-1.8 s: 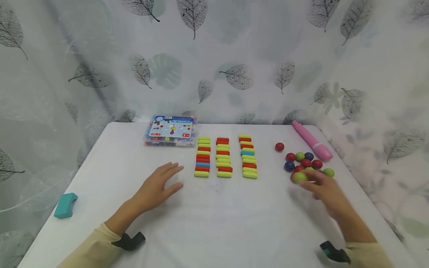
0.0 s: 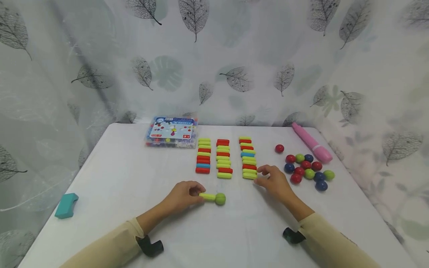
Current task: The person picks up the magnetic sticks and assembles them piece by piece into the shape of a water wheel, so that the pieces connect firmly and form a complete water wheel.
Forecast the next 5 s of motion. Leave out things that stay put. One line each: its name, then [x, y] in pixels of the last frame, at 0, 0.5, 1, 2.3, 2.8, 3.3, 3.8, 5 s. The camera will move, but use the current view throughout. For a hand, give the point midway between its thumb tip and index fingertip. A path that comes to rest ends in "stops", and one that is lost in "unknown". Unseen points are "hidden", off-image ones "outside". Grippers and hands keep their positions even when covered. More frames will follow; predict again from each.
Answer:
yellow-green magnetic stick: [208, 197] [208, 197] [207, 196] [207, 195] [207, 194] [207, 194] [207, 194] [207, 207]
yellow-green magnetic stick: [249, 176] [248, 177] [232, 200] [228, 212] [227, 213] [227, 214] [226, 216] [234, 203]
yellow-green magnetic stick: [249, 172] [249, 172] [249, 172] [229, 197] [230, 198] [230, 199] [230, 200] [223, 192]
red magnetic stick: [249, 167] [249, 167] [249, 167] [249, 167] [250, 168] [241, 174] [222, 191] [212, 195]
left hand: [206, 197] [206, 198] [205, 197] [206, 193] [207, 192] [207, 192] [208, 191] [206, 210]
right hand: [256, 177] [253, 182] [243, 192] [243, 180] [255, 171] [245, 176] [226, 185] [255, 166]

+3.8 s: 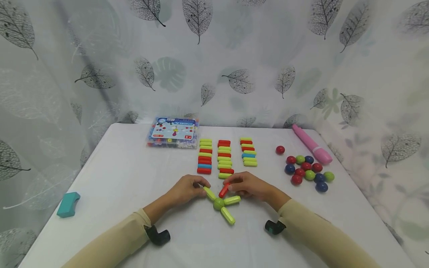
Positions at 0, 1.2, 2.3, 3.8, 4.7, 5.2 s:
yellow-green magnetic stick: [209, 194] [209, 206] [211, 209] [214, 212] stops
yellow-green magnetic stick: [228, 216] [235, 203] [235, 198] [233, 196] [230, 193] [228, 192]
yellow-green magnetic stick: [232, 200] [225, 192] [222, 191] [219, 192] [217, 189] [214, 191]
red magnetic stick: [224, 191] [214, 194] [213, 195] [211, 199] stops
yellow-green magnetic stick: [250, 164] [251, 165] [235, 210] [237, 205] [236, 202] [234, 201]
yellow-green magnetic stick: [249, 159] [249, 159] [249, 159] [232, 213] stops
left hand: [210, 191] [208, 209] [210, 213] [213, 218] [209, 197] [208, 200]
right hand: [227, 186] [256, 167] [256, 167] [238, 222] [237, 219] [238, 219]

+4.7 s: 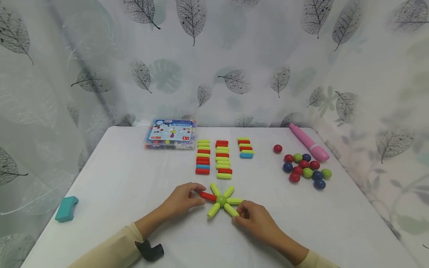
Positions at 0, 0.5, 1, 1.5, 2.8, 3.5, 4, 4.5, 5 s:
yellow-green magnetic stick: [214, 210] [213, 213] [213, 214] [213, 216] [213, 215] [216, 216] [218, 217] [220, 220] [220, 221]
yellow-green magnetic stick: [215, 189] [213, 191] [212, 192] [213, 193] [212, 192] [212, 193] [211, 195] [210, 199] [210, 199]
red magnetic stick: [208, 197] [207, 200] [207, 201] [207, 202] [207, 201] [208, 202] [208, 206] [209, 209] [208, 210]
red magnetic ball: [294, 177] [294, 177] [294, 177] [294, 178] [232, 180] [229, 180] [227, 180] [223, 182] [223, 182]
dark blue magnetic ball: [288, 167] [288, 167] [288, 167] [288, 167] [288, 167] [287, 166] [286, 167] [246, 188] [242, 191]
left hand: [207, 197] [207, 201] [207, 202] [206, 203] [207, 202] [208, 205] [208, 209] [208, 213] [208, 214]
right hand: [236, 218] [236, 218] [243, 206] [295, 178] [233, 181] [289, 164] [288, 168] [249, 188] [244, 192]

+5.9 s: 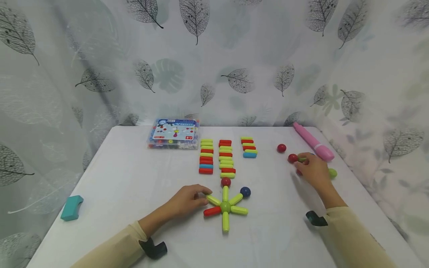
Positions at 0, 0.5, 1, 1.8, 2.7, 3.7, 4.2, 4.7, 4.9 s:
yellow-green magnetic stick: [226, 221] [233, 221] [234, 221] [235, 220] [240, 220] [244, 214] [245, 206] stops
yellow-green magnetic stick: [225, 194] [219, 196] [218, 196] [219, 197] [216, 203] [217, 207] [217, 206] [217, 207] [218, 209]
yellow-green magnetic stick: [213, 199] [211, 208] [211, 209] [212, 210] [214, 218] [220, 222] [225, 219] stops
red magnetic stick: [212, 211] [217, 220] [217, 220] [219, 221] [225, 226] [233, 226] [237, 220] stops
yellow-green magnetic stick: [236, 199] [230, 196] [229, 195] [229, 195] [226, 197] [223, 198] stops
yellow-green magnetic stick: [239, 211] [237, 205] [237, 203] [237, 203] [236, 200] [234, 198] [232, 193] stops
red magnetic ball: [226, 182] [213, 185] [212, 186] [212, 186] [205, 195] [203, 202] [203, 203] [203, 206] [204, 210]
dark blue magnetic ball: [245, 192] [234, 185] [232, 184] [232, 184] [224, 185] [219, 186] [215, 186] stops
red magnetic ball: [293, 159] [292, 159] [268, 173] [248, 196] [242, 191] [237, 187] [233, 182] stops
red magnetic ball: [299, 172] [299, 172] [299, 172] [299, 172] [289, 174] [259, 216] [258, 205] stops
left hand: [211, 199] [209, 210] [209, 212] [210, 198] [208, 196] [207, 204] [207, 205] [207, 207] [208, 201]
right hand: [297, 161] [297, 160] [271, 175] [273, 176] [290, 175] [261, 217] [259, 206] [260, 205] [270, 189]

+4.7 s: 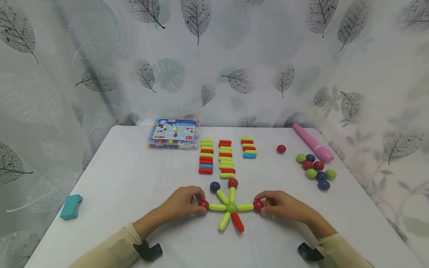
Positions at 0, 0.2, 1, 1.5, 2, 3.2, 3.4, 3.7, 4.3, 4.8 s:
yellow-green magnetic stick: [245, 208] [245, 207] [245, 207] [245, 207] [245, 207] [243, 198] [241, 196] stops
yellow-green magnetic stick: [217, 207] [218, 209] [218, 209] [218, 209] [218, 209] [224, 216] [226, 218] stops
yellow-green magnetic stick: [225, 221] [226, 222] [226, 222] [226, 222] [226, 222] [237, 223] [240, 222] stops
red magnetic stick: [237, 222] [239, 222] [239, 222] [239, 222] [239, 222] [247, 214] [248, 211] [249, 212] [247, 210] [247, 208]
yellow-green magnetic stick: [223, 197] [222, 198] [222, 198] [222, 198] [222, 198] [220, 203] [220, 206] stops
yellow-green magnetic stick: [232, 194] [232, 195] [232, 195] [232, 195] [232, 195] [226, 195] [224, 197] stops
red magnetic ball: [203, 205] [203, 210] [203, 210] [203, 210] [203, 210] [211, 226] [216, 231] [216, 231] stops
dark blue magnetic ball: [215, 187] [214, 188] [214, 188] [214, 188] [214, 189] [207, 200] [206, 205] [206, 205] [206, 208] [205, 208]
red magnetic ball: [233, 183] [232, 183] [232, 183] [232, 183] [232, 183] [250, 189] [246, 186] [246, 186] [242, 185] [241, 183]
red magnetic ball: [258, 205] [258, 205] [258, 205] [258, 205] [258, 205] [250, 189] [246, 186] [246, 186] [242, 185] [241, 183]
dark blue magnetic ball: [324, 185] [324, 185] [324, 185] [271, 214] [250, 232] [261, 221] [262, 215] [263, 215] [261, 212] [261, 209]
green magnetic ball: [311, 173] [311, 173] [311, 173] [311, 173] [311, 173] [311, 173] [311, 173] [311, 174] [287, 191] [248, 237]
left hand: [207, 207] [208, 201] [216, 195] [214, 197] [214, 198] [208, 202] [207, 205] [209, 205] [209, 209] [208, 210]
right hand: [260, 205] [270, 189] [327, 188] [272, 213] [250, 233] [265, 219] [281, 195] [316, 173] [288, 195] [251, 238]

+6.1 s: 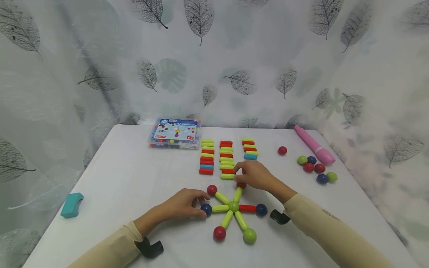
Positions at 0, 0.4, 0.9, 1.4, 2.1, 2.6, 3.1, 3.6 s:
light blue magnetic stick: [251, 157] [251, 157] [251, 157] [250, 157] [255, 192] [252, 193] [254, 199] [254, 201]
right hand: [237, 177] [232, 179] [239, 167] [256, 158] [260, 196] [257, 200] [259, 206] [258, 208]

